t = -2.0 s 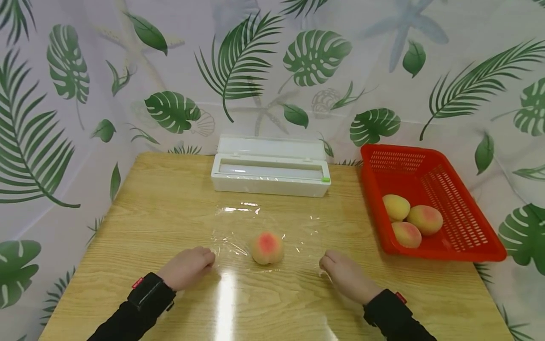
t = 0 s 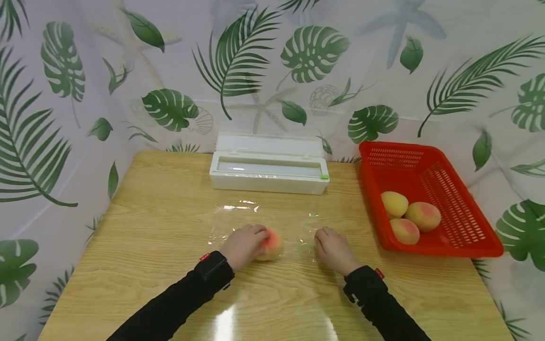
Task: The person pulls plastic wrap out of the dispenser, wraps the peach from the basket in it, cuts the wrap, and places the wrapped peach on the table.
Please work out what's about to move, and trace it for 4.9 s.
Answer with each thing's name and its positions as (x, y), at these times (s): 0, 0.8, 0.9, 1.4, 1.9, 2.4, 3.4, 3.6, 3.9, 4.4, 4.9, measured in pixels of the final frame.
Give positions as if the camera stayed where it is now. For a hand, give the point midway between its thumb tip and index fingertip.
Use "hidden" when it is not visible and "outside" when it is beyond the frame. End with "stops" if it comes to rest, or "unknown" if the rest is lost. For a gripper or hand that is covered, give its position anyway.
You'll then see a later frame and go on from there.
yellow-pink peach: (269, 243) (266, 243) (266, 242) (263, 239) (263, 232) (264, 229) (268, 214) (265, 210) stops
clear plastic wrap sheet: (267, 225) (266, 225) (267, 224) (265, 223) (265, 218) (265, 216) (268, 210) stops
left hand: (278, 238) (276, 233) (276, 233) (270, 221) (270, 232) (272, 224) (275, 212) (273, 209) (276, 205) (275, 204) (275, 200)
right hand: (321, 235) (282, 257) (282, 254) (276, 241) (275, 232) (274, 224) (275, 208) (274, 207) (279, 214) (280, 209) (279, 205)

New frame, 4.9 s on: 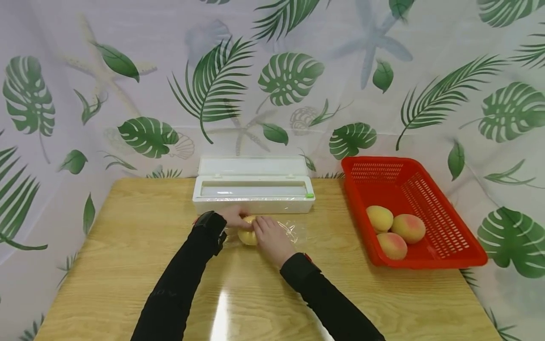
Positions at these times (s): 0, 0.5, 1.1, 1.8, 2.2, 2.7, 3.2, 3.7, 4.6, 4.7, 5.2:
yellow-pink peach: (250, 231) (252, 227) (256, 223) stops
clear plastic wrap sheet: (256, 228) (256, 224) (254, 216) (253, 213) (252, 213) (251, 212) (249, 212) (250, 210) (250, 213) stops

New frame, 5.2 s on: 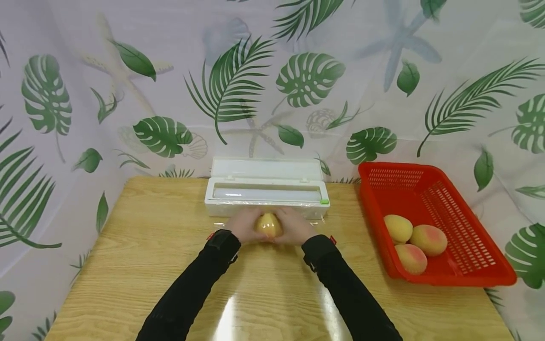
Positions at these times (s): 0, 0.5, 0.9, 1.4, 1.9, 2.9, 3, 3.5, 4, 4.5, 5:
clear plastic wrap sheet: (268, 225) (269, 226) (271, 225) (281, 226) (294, 221) stops
small green slide cutter: (325, 202) (325, 202) (325, 202) (325, 202) (325, 202) hidden hidden hidden hidden hidden (289, 202)
left hand: (276, 222) (274, 223) (276, 224) (282, 214) (304, 206) (330, 201) (330, 202) (329, 204) (325, 203) (316, 200) (295, 199)
right hand: (278, 221) (281, 223) (286, 221) (321, 200) stops

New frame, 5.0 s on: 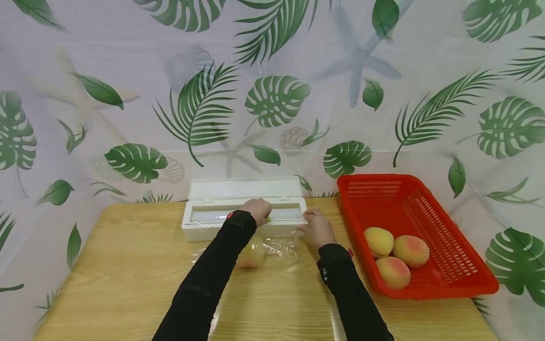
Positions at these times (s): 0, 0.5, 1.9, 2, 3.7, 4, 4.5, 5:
yellow-pink peach: (250, 252) (250, 252) (250, 252) (250, 252) (250, 252) (246, 250) (247, 247) (244, 263)
clear plastic wrap sheet: (258, 249) (258, 249) (258, 249) (258, 249) (258, 249) (223, 261) (229, 257) (224, 274)
small green slide cutter: (268, 220) hidden hidden (192, 221) hidden (185, 222) stops
left hand: (275, 216) (256, 218) unknown
right hand: (306, 216) (306, 215) (305, 216) (305, 216) (304, 210) (269, 234) (263, 240) (261, 254)

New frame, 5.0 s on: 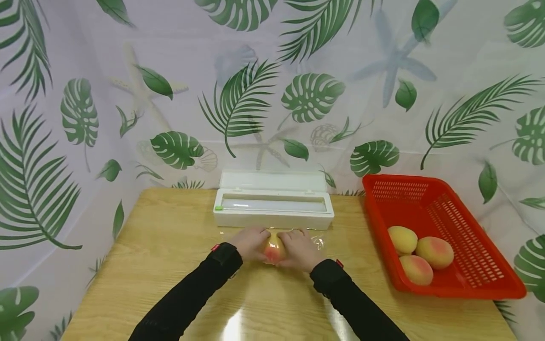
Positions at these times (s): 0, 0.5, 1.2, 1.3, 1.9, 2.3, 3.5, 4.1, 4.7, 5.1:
yellow-pink peach: (273, 248) (270, 257) (271, 250) (271, 250) (268, 244) (270, 229) (271, 243) (265, 251) (260, 252) (261, 246)
clear plastic wrap sheet: (273, 245) (270, 255) (271, 248) (271, 248) (270, 242) (272, 229) (276, 237) (283, 245) (275, 249) (272, 244)
left hand: (277, 243) (275, 245) (281, 246) (280, 246) (277, 238) (278, 228) (283, 238) (278, 246) (273, 249) (272, 244)
right hand: (285, 244) (283, 247) (280, 245) (280, 244) (279, 237) (282, 223) (287, 243) (308, 224) (306, 232) (303, 230)

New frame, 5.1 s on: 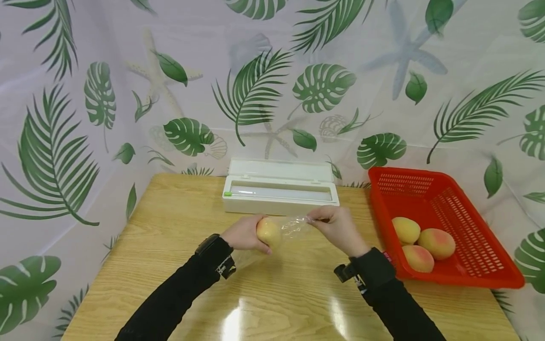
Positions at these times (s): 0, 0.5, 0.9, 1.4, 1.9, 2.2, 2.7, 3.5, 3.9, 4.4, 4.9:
yellow-pink peach: (269, 231) (269, 219) (267, 216) (281, 231) (279, 238) (273, 222) (272, 214) (274, 217) (275, 220) (281, 225) (277, 224)
clear plastic wrap sheet: (280, 229) (275, 222) (271, 223) (277, 237) (278, 242) (273, 227) (273, 218) (274, 221) (274, 225) stops
left hand: (279, 230) (281, 220) (277, 212) (291, 225) (292, 232) (285, 220) (280, 210) (283, 213) (284, 213) (291, 217) (291, 218)
right hand: (311, 217) (296, 223) (302, 213) (289, 226) (281, 236) (287, 227) (287, 225) (286, 227) (302, 215) (288, 215) (290, 218)

